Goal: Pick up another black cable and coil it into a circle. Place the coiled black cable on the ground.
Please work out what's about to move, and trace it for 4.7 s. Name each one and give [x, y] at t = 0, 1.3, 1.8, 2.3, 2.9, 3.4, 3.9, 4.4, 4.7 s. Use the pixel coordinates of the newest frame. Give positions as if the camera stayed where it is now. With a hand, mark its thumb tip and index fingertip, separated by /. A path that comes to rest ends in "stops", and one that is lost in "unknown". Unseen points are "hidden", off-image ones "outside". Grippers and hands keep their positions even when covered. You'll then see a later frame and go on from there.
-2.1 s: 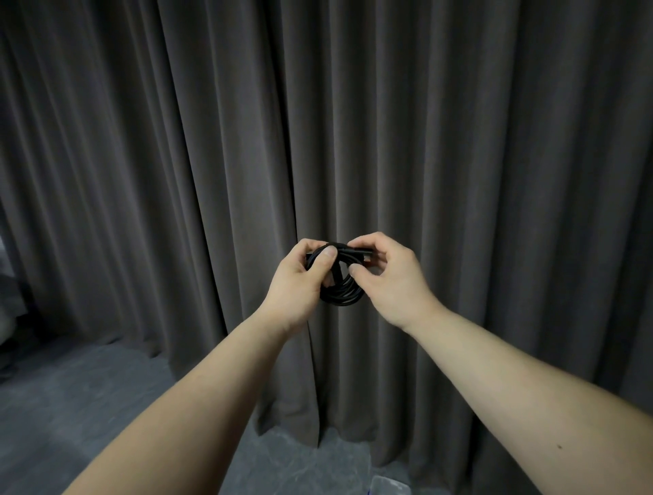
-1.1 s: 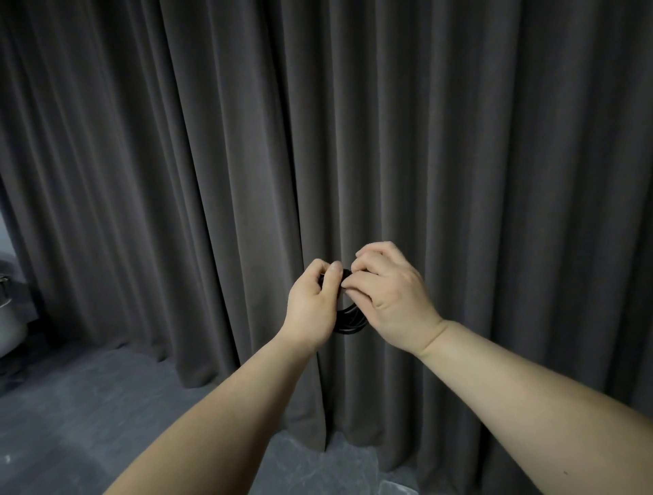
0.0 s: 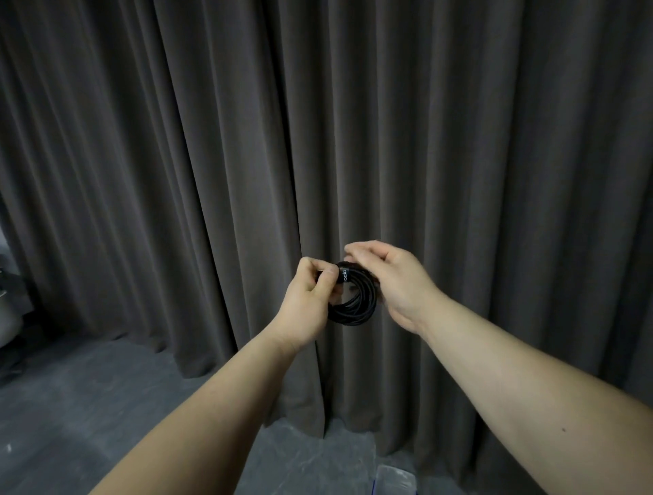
coiled black cable with strap: [350, 293] [390, 411] outside outside outside outside outside outside outside
left hand: [333, 265]/[334, 276] [383, 415]/[389, 412] outside outside outside outside outside outside outside
right hand: [348, 255]/[343, 251] [398, 414]/[407, 409] outside outside outside outside outside outside outside

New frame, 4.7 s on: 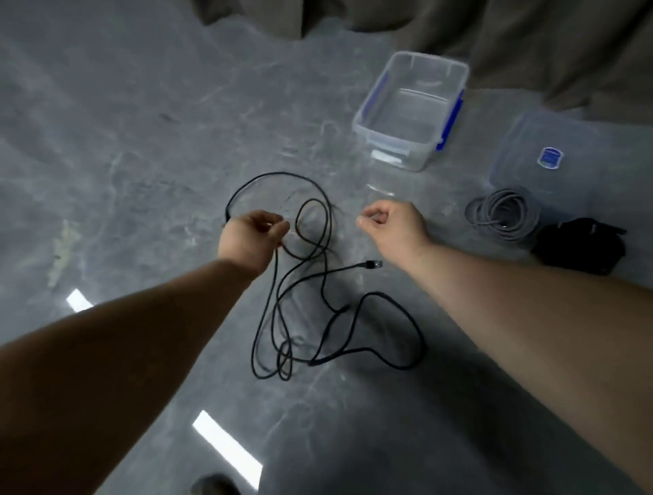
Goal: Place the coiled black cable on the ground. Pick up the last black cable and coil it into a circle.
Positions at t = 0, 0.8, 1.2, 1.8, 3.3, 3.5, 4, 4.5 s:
long black USB cable: [311, 291] [311, 291] [309, 292] [312, 290] [388, 231] [384, 233] [355, 207] [364, 183]
left hand: [287, 224]/[283, 225] [248, 220]/[239, 210] [241, 229]/[243, 218] [244, 229]/[245, 227] outside outside outside/[369, 10] outside
right hand: [355, 216]/[360, 217] [285, 208]/[285, 206] [283, 202]/[281, 201] [279, 200]/[280, 200] [483, 28]/[486, 31] [429, 69]/[435, 102] [379, 6]/outside outside

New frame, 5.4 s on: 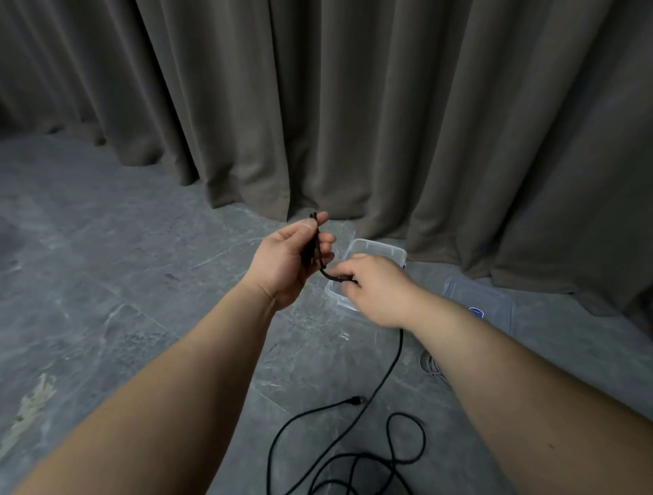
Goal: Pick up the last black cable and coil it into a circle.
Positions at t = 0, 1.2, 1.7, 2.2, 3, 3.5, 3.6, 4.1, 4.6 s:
long black USB cable: [352, 342] [366, 335] [364, 323] [346, 308] [331, 262] [341, 270] [342, 268] [343, 257] [351, 258]
left hand: [313, 221]/[329, 216] [348, 233]/[365, 250] [343, 240]/[359, 254] [271, 226]/[272, 228] [322, 242]/[335, 254] [332, 246]/[349, 260] [332, 240]/[350, 258] [331, 236]/[347, 242] [345, 236]/[362, 236]
right hand: [342, 276]/[324, 270] [356, 242]/[373, 243] [368, 232]/[368, 229] [351, 285]/[355, 277] [333, 245]/[332, 253] [351, 238]/[358, 248] [356, 234]/[357, 254] [359, 243]/[344, 236] [356, 249]/[344, 242]

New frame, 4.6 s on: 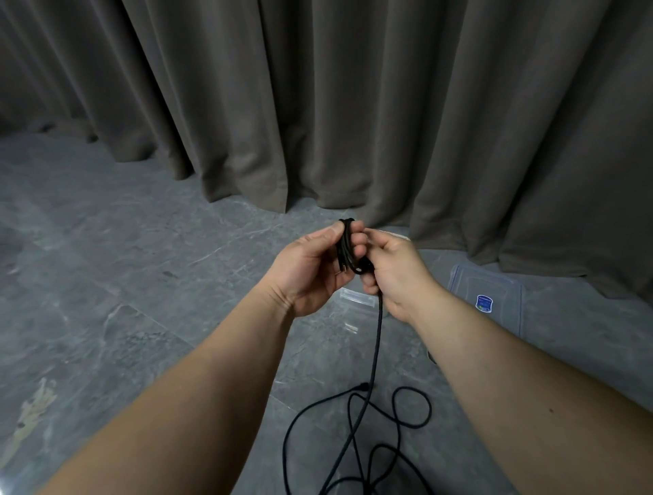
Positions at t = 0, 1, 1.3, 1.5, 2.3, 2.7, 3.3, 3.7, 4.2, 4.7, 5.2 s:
long black USB cable: [352, 250] [356, 249] [352, 246] [354, 240] [353, 237] [355, 237] [350, 238] [352, 236] [340, 218] [332, 218] [343, 224]
left hand: [345, 227]/[364, 226] [341, 236]/[361, 233] [339, 231]/[359, 224] [341, 225]/[362, 221] [342, 226]/[359, 219] [345, 228]/[361, 221] [343, 220]/[360, 233] [345, 209]/[360, 224] [330, 201]/[357, 193] [323, 201]/[341, 203] [334, 203]/[342, 216]
right hand: [358, 240]/[345, 233] [365, 238]/[349, 224] [361, 239]/[345, 225] [366, 232]/[352, 219] [368, 230]/[352, 222] [369, 230]/[353, 220] [367, 228]/[354, 217] [360, 215]/[347, 219] [352, 227]/[345, 206] [357, 243]/[340, 221] [360, 225]/[344, 223]

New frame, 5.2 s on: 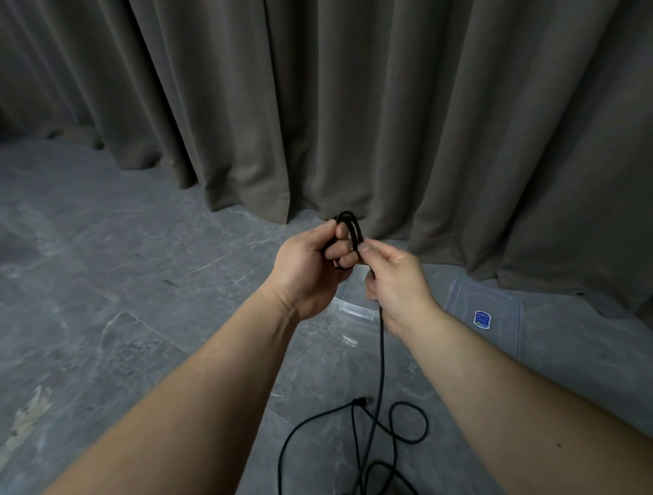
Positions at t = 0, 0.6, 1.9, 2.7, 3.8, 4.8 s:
long black USB cable: [344, 241] [346, 242] [302, 252] [354, 291] [328, 250] [345, 270]
left hand: [336, 221]/[343, 234] [333, 223]/[347, 233] [293, 233]/[310, 229] [357, 269]/[363, 289] [317, 228]/[333, 225] [343, 252]/[355, 274]
right hand: [361, 242]/[345, 239] [359, 243]/[346, 254] [339, 316]/[317, 307] [360, 257]/[355, 253] [357, 277]/[344, 268] [354, 253]/[354, 247]

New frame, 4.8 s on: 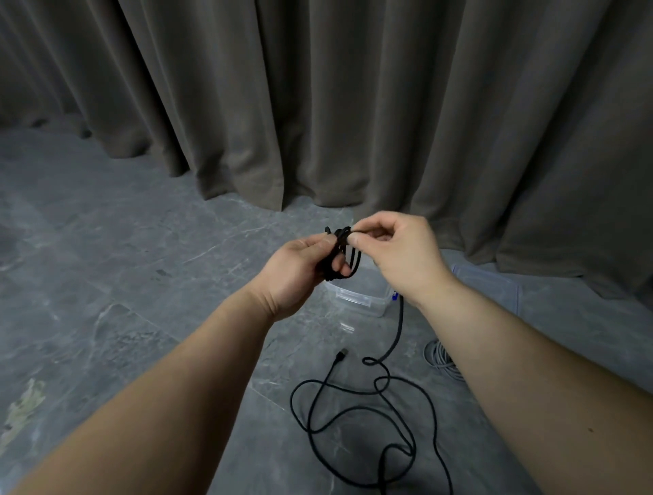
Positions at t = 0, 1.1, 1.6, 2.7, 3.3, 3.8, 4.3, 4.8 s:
long black USB cable: [340, 254] [353, 246] [348, 241] [232, 69] hidden hidden hidden hidden
left hand: [338, 235]/[350, 258] [346, 217]/[358, 235] [341, 211]/[368, 220] [220, 40]/[235, 34] unknown
right hand: [349, 236]/[349, 230] [375, 209]/[364, 244] [368, 201]/[348, 231] [293, 182]/[265, 156] unknown

